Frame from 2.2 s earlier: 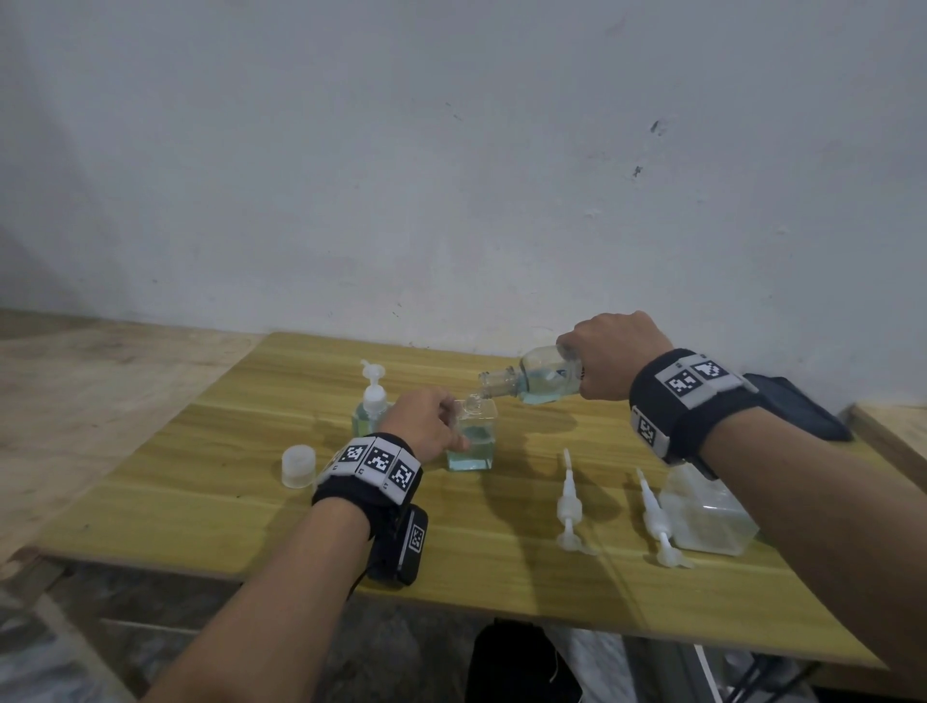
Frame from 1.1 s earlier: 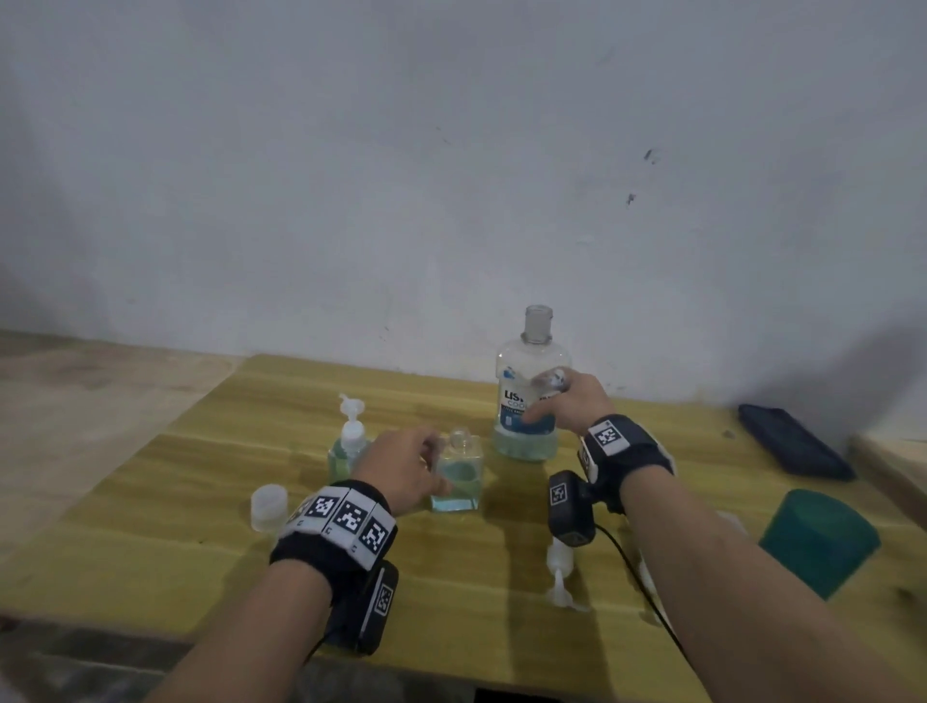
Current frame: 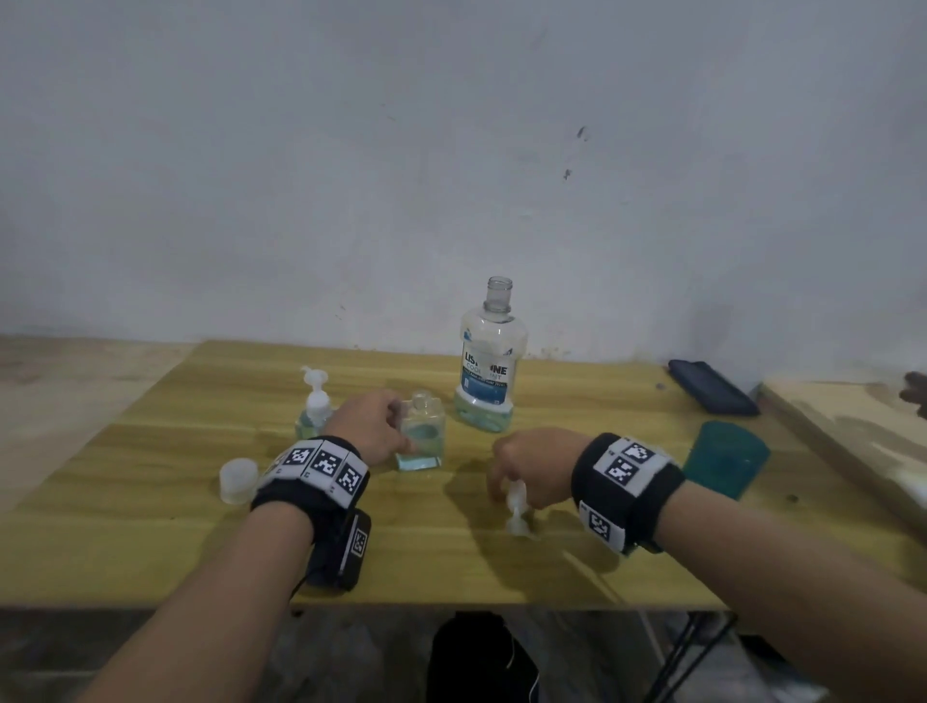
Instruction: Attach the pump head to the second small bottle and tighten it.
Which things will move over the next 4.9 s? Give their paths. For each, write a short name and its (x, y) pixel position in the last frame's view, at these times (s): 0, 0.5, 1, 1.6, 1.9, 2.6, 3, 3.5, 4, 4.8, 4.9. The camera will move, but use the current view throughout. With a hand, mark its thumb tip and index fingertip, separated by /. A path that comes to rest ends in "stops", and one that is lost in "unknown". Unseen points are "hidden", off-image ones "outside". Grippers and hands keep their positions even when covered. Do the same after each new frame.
white pump head: (517, 500) (463, 322) (441, 313) (425, 367) (420, 389) stops
right hand: (521, 493)/(493, 497) (448, 348)/(459, 331) (423, 326)/(437, 325) (409, 392)/(425, 383) (415, 429)/(421, 402) (427, 430)/(437, 397) (419, 407)/(422, 382) (411, 412)/(430, 413) (412, 407)/(434, 409) (446, 376)/(432, 374) (442, 379)/(416, 372)

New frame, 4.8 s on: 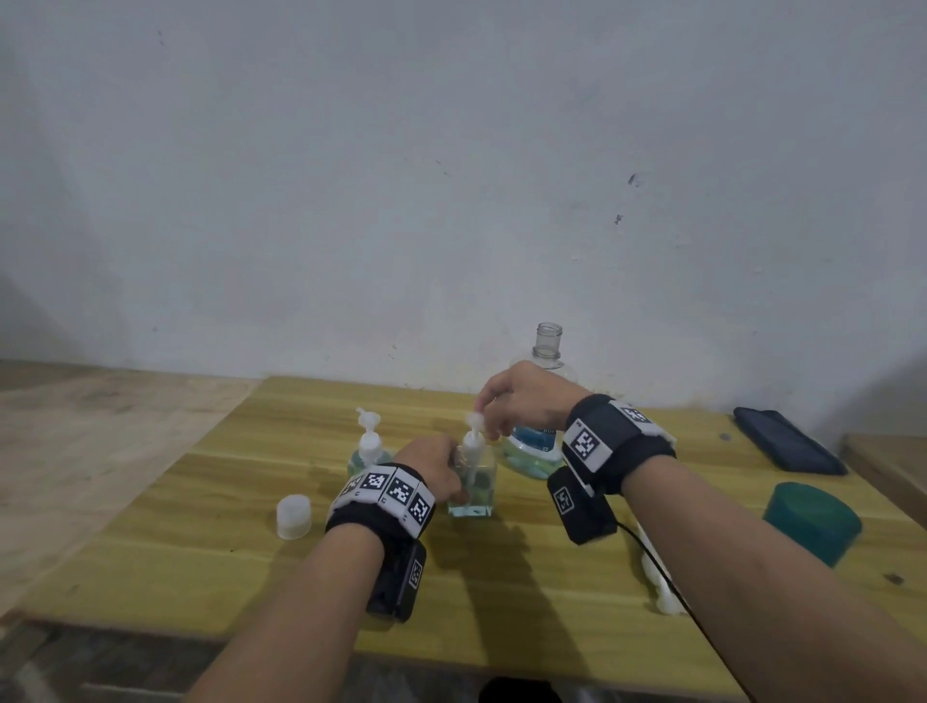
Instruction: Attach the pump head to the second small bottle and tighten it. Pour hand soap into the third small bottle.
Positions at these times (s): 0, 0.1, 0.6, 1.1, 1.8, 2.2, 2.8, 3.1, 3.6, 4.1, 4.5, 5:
large clear Listerine bottle: (536, 435) (536, 435) (536, 435) (536, 435) (536, 435) (536, 435) (536, 435) (540, 405) (682, 359) (831, 372) (673, 391) (633, 437)
white pump head: (474, 438) (473, 438) (471, 438) (470, 415) (472, 408) (468, 417) (459, 433) stops
small square frosted bottle: (715, 544) (715, 544) (715, 544) (715, 544) (715, 544) (715, 544) (715, 544) (715, 544) (715, 544) (726, 520) (568, 480) (550, 482)
left hand: (466, 497)/(461, 468) (465, 499)/(461, 470) (464, 499)/(455, 471) (472, 466)/(461, 459) (458, 464)/(462, 457) (470, 484)/(461, 460) (452, 491)/(446, 462) (456, 495)/(440, 441) (659, 501)/(630, 450) (720, 552)/(689, 472) (568, 506)/(540, 441) (551, 501)/(524, 441)
right hand: (493, 423)/(480, 420) (490, 425)/(464, 417) (463, 408)/(462, 410) (444, 446)/(468, 375) (444, 428)/(454, 369) (455, 420)/(468, 436) (532, 398)/(580, 358) (524, 420)/(540, 405) (649, 373)/(683, 375) (782, 391)/(835, 400) (664, 410)/(664, 373) (643, 444)/(629, 428)

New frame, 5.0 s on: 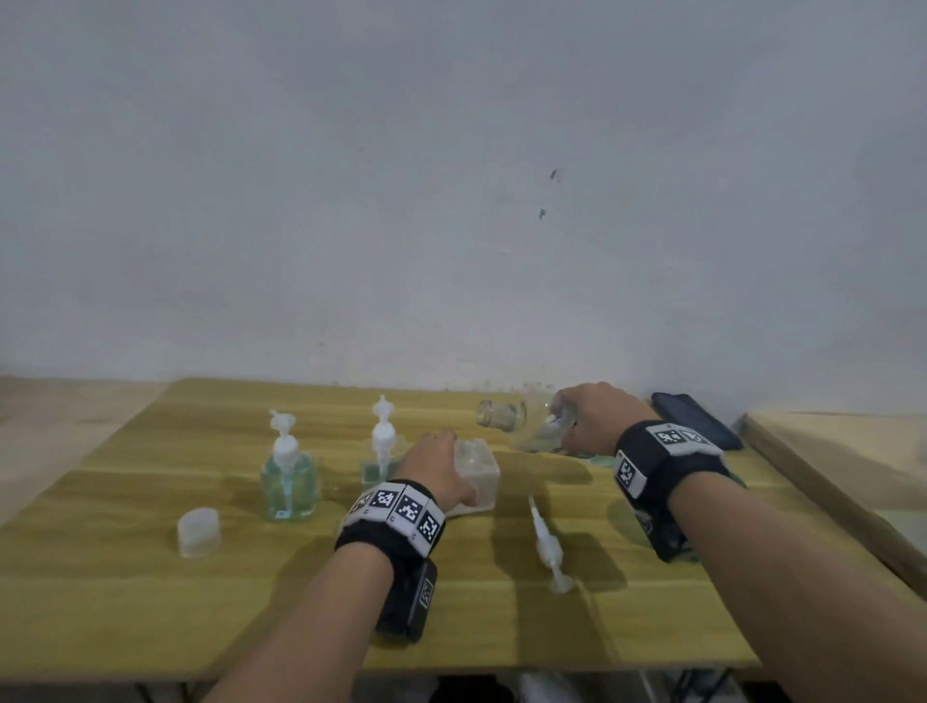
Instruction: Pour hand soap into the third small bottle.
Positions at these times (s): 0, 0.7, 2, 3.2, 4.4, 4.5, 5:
right hand: (565, 432)/(553, 417) (570, 438)/(554, 423) (559, 428)/(552, 418) (553, 415)/(553, 410) (562, 406)/(550, 402) stops

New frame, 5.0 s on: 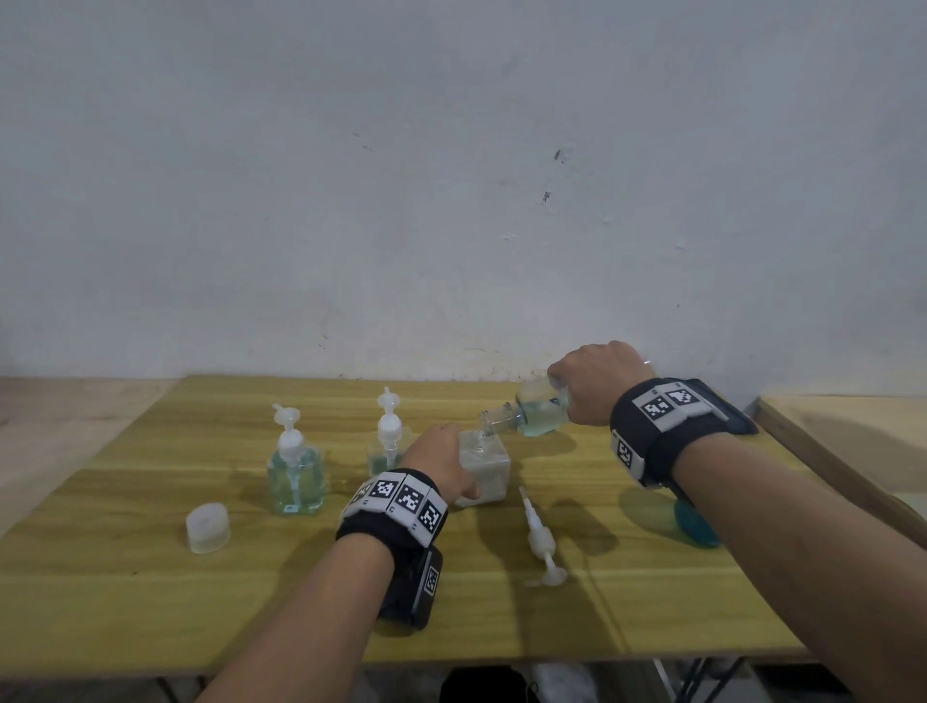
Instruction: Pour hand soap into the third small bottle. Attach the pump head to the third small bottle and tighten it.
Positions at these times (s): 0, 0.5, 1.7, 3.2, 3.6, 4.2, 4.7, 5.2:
large clear Listerine bottle: (553, 404) (552, 402) (552, 396) (552, 393) (552, 393) (551, 406) (587, 403) (594, 399)
right hand: (570, 392)/(560, 388) (569, 390)/(558, 389) (566, 387)/(552, 380) (563, 384)/(557, 378) (562, 384)/(555, 377) (568, 417)/(552, 399) (593, 432)/(591, 409) (587, 383)/(635, 319)

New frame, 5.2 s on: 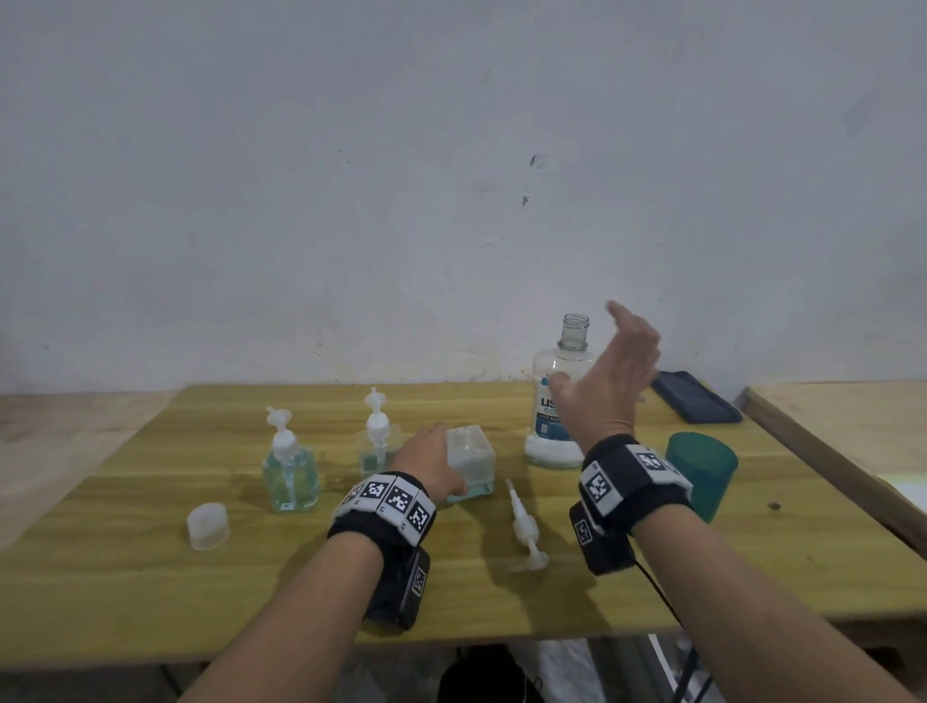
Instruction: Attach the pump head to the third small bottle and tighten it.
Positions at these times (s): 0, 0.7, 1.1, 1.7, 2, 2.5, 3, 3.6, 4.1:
white pump head: (524, 529) (524, 529) (531, 532) (478, 373) (474, 373) (464, 423) (463, 426) (465, 423) (465, 418)
left hand: (467, 487)/(444, 429) (463, 489)/(448, 439) (462, 491)/(442, 433) (461, 493)/(447, 442) (461, 493)/(447, 442) (464, 485)/(445, 433) (464, 486)/(447, 439) (465, 486)/(447, 437) (466, 483)/(454, 445)
right hand: (563, 375)/(604, 312) (493, 488)/(486, 431) (541, 532)/(504, 530) (465, 388)/(480, 397) (463, 386)/(477, 396) (455, 449)/(464, 426) (475, 454)/(474, 426) (452, 432)/(469, 419) (444, 423)/(474, 426)

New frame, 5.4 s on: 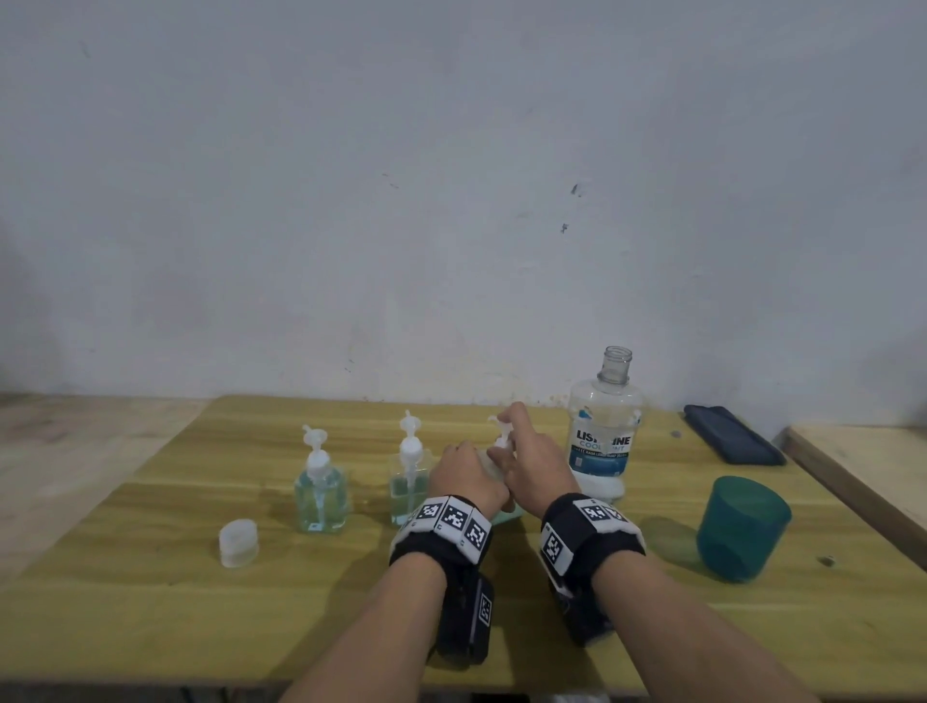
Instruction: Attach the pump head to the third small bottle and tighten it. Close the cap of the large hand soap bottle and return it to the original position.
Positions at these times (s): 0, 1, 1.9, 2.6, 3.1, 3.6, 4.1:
large clear Listerine bottle: (604, 428) (604, 428) (623, 501) (587, 575) (577, 553) stops
translucent white bottle cap: (239, 542) (239, 542) hidden (481, 424) (570, 407) (577, 418) (568, 410)
left hand: (502, 496)/(478, 461) (498, 505)/(480, 463) (297, 508)/(269, 474) (512, 459)/(503, 408) (576, 439)/(597, 391) (611, 442)/(607, 409) (591, 418)/(584, 392)
right hand: (492, 447)/(498, 421) (497, 453)/(512, 419) (601, 500)/(607, 480) (554, 541)/(553, 522) (547, 543)/(543, 510) (549, 546)/(544, 521) (550, 544)/(543, 518)

